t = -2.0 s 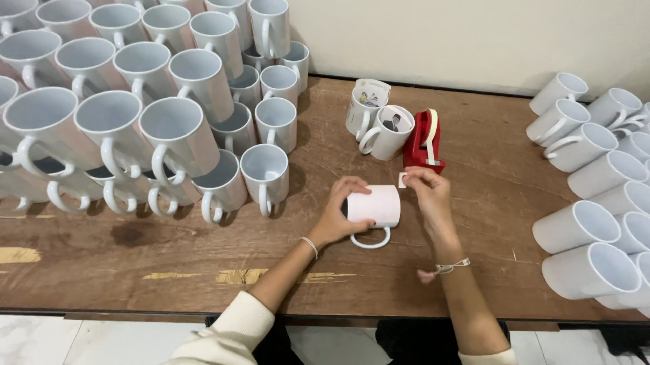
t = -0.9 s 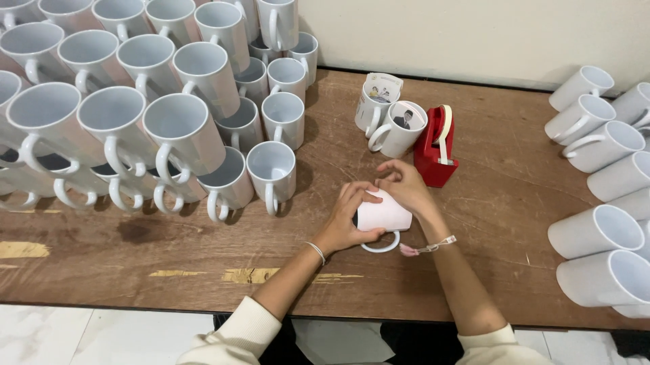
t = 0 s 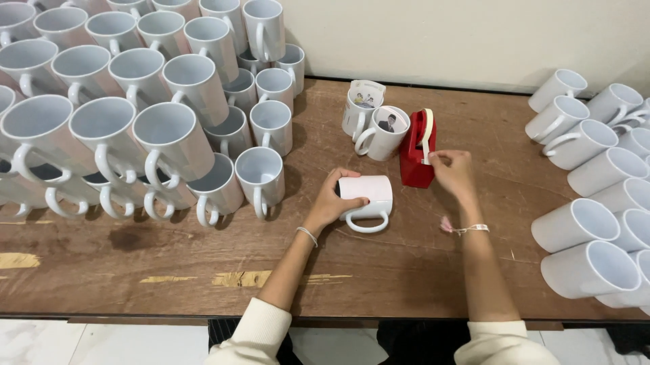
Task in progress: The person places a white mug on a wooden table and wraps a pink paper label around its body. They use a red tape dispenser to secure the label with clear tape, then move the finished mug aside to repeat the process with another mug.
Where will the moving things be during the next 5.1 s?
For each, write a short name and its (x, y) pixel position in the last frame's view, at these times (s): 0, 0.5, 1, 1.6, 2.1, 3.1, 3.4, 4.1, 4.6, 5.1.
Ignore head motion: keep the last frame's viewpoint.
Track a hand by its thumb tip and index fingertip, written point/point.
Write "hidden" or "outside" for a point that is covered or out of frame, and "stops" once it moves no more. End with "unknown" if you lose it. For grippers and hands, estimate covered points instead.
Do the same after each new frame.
white mug with pink label: (365, 198) (364, 197) (364, 197) (362, 194) (363, 196) (360, 196) (354, 188) (254, 61) stops
small piece of tape: hidden (426, 170) (426, 167) (372, 198) hidden hidden hidden hidden hidden hidden
left hand: (366, 204)/(356, 178) (367, 202)/(357, 176) (365, 203)/(356, 177) (365, 204)/(356, 177) (364, 202)/(356, 176) (360, 203)/(352, 177) (301, 156)/(327, 155) (301, 163)/(310, 159) (326, 177)/(320, 170) (322, 170)/(335, 175)
right hand: (428, 157)/(431, 155) (425, 170)/(425, 171) (423, 173)/(426, 173) (370, 199)/(385, 196) (367, 191)/(386, 183) (346, 244)/(352, 222) (374, 186)/(373, 191) (254, 78)/(252, 87) (242, 69)/(242, 76) (345, 141)/(345, 137)

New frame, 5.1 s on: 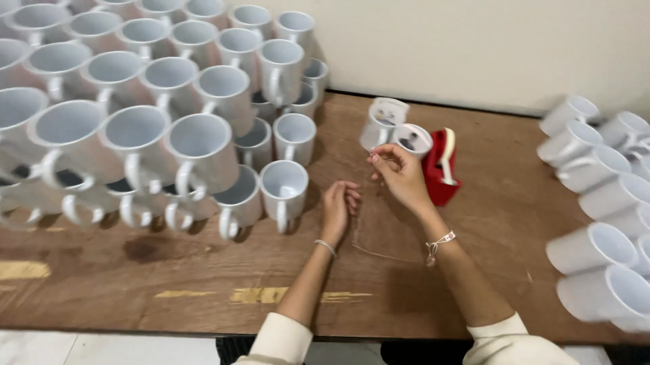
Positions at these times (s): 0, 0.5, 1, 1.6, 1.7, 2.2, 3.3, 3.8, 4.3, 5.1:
white mug: (591, 249) (591, 249) (598, 249) (567, 229) (507, 223) (370, 210) (375, 208) (372, 203) (378, 211) (381, 214)
pink paper label with portrait print: (411, 139) (411, 139) (411, 139) (411, 139) (411, 139) (411, 139) (417, 134) (371, 207) (380, 212) (385, 215)
left hand: (342, 183)/(356, 188) (535, 260)/(542, 256) (585, 263)/(588, 263) (551, 253)/(550, 246) (507, 250)/(493, 249) (374, 203)/(368, 204) (361, 195)/(372, 206) (366, 201)/(365, 205) (369, 215)/(355, 224) (384, 239)/(381, 202)
right hand: (374, 156)/(373, 152) (613, 219)/(613, 215) (648, 275)/outside (618, 243)/(632, 222) (542, 230)/(531, 207) (383, 208)/(392, 183) (430, 139)/(429, 137) (383, 216)/(382, 202) (379, 223)/(397, 196) (414, 214)/(419, 197)

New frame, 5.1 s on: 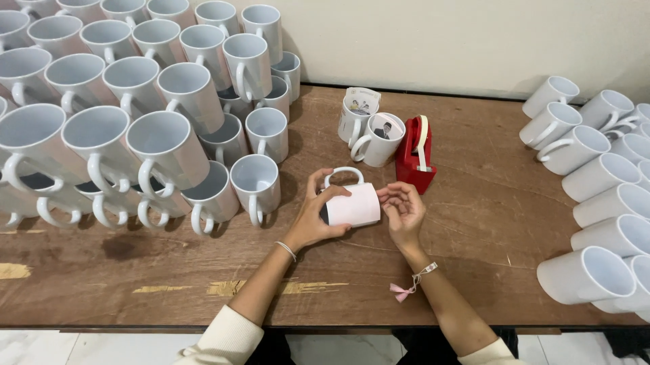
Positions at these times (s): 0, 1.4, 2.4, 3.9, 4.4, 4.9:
left hand: (352, 229)/(348, 193) (350, 236)/(348, 198) (349, 235)/(348, 198) (346, 238)/(347, 198) (348, 225)/(342, 182) (347, 219)/(340, 182)
right hand: (385, 203)/(388, 186) (421, 183)/(421, 174) (422, 181)/(424, 186) (355, 200)/(368, 174) (434, 172)/(445, 160) (429, 164)/(427, 163)

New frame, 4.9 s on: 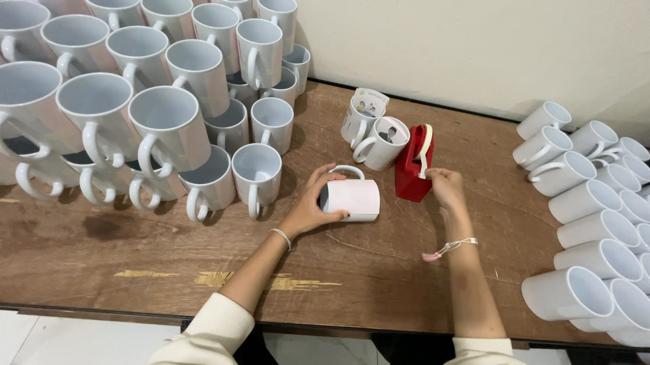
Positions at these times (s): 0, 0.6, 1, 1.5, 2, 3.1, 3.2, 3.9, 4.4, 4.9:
white mug: (350, 199) (350, 200) (349, 200) (346, 200) (346, 198) (347, 200) (347, 201) (351, 239) (351, 200) (353, 228)
small piece of tape: (424, 173) (426, 180) (427, 180) (378, 210) (360, 211) hidden hidden hidden hidden hidden
left hand: (348, 218)/(343, 180) (348, 220)/(342, 180) (347, 218)/(341, 179) (345, 218)/(340, 179) (345, 216)/(339, 178) (347, 220)/(341, 180) (347, 223)/(342, 183) (316, 176)/(334, 184) (309, 172)/(327, 187) (346, 199)/(341, 219)
right hand: (427, 173)/(425, 171) (426, 188)/(429, 188) (429, 187)/(432, 188) (384, 212)/(383, 210) (362, 211)/(364, 214) (354, 217)/(365, 178) (351, 226)/(363, 182) (370, 247)/(368, 225) (373, 204)/(371, 197) (361, 220)/(365, 195)

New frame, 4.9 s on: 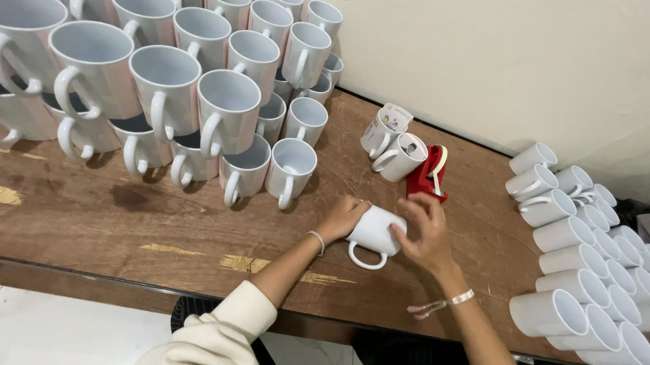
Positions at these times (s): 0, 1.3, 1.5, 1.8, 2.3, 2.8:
white mug: (377, 230) (376, 215) (367, 217) (367, 220) (378, 217) (381, 217)
pink paper label with cartoon print: (396, 118) (412, 172) (379, 204) (375, 205) (381, 209) (383, 209)
left hand: (369, 203)/(361, 221) (362, 184)/(363, 201) (361, 191)/(360, 203) (360, 201)/(357, 206) (357, 185)/(346, 191) (384, 219)/(379, 196)
right hand: (391, 223)/(398, 200) (418, 169)/(416, 166) (377, 203)/(377, 200) (386, 210)/(389, 199) (389, 217)/(387, 196) (398, 226)/(395, 200)

